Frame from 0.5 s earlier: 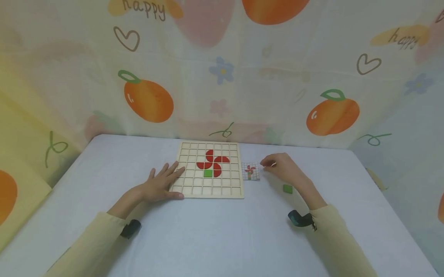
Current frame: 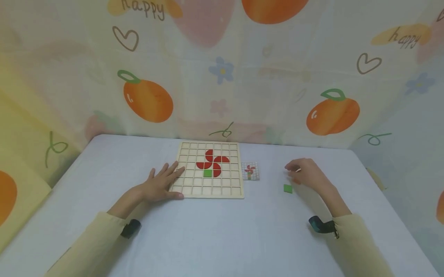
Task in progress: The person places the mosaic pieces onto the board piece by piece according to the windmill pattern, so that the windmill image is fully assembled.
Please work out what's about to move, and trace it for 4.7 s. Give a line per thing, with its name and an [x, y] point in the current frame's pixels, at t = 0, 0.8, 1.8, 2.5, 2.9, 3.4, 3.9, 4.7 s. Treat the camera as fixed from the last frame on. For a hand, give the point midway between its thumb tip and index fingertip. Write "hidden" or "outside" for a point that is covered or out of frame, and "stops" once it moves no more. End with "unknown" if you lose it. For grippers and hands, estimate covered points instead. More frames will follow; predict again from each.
orange square tile: hidden [298, 180] [281, 173] [254, 172] [237, 175] [217, 175] [207, 181] [206, 182]
right hand: [282, 171] [292, 178] [277, 170] [249, 169] [232, 171] [212, 173] [202, 178] [201, 180]

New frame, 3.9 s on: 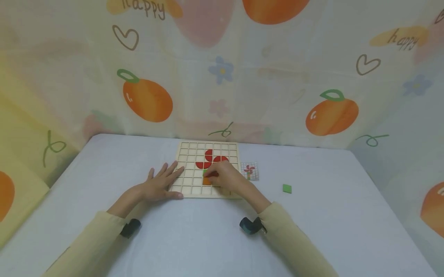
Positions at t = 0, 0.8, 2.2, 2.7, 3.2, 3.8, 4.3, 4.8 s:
green square tile: [287, 189] [287, 189] [287, 189] [287, 189] [287, 187] [285, 187] [278, 183] [268, 179]
right hand: [202, 178] [201, 180] [242, 176] [269, 179] [282, 186] [281, 183] [274, 179] [264, 176]

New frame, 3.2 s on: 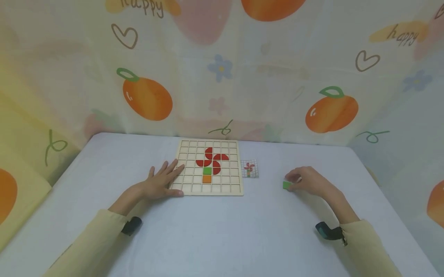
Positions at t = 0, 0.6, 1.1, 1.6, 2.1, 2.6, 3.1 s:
green square tile: [287, 185] [284, 184] [278, 180] [267, 177] [248, 178] [232, 184] [216, 187]
right hand: [282, 184] [281, 181] [273, 176] [263, 174] [244, 174] [226, 180] [213, 183]

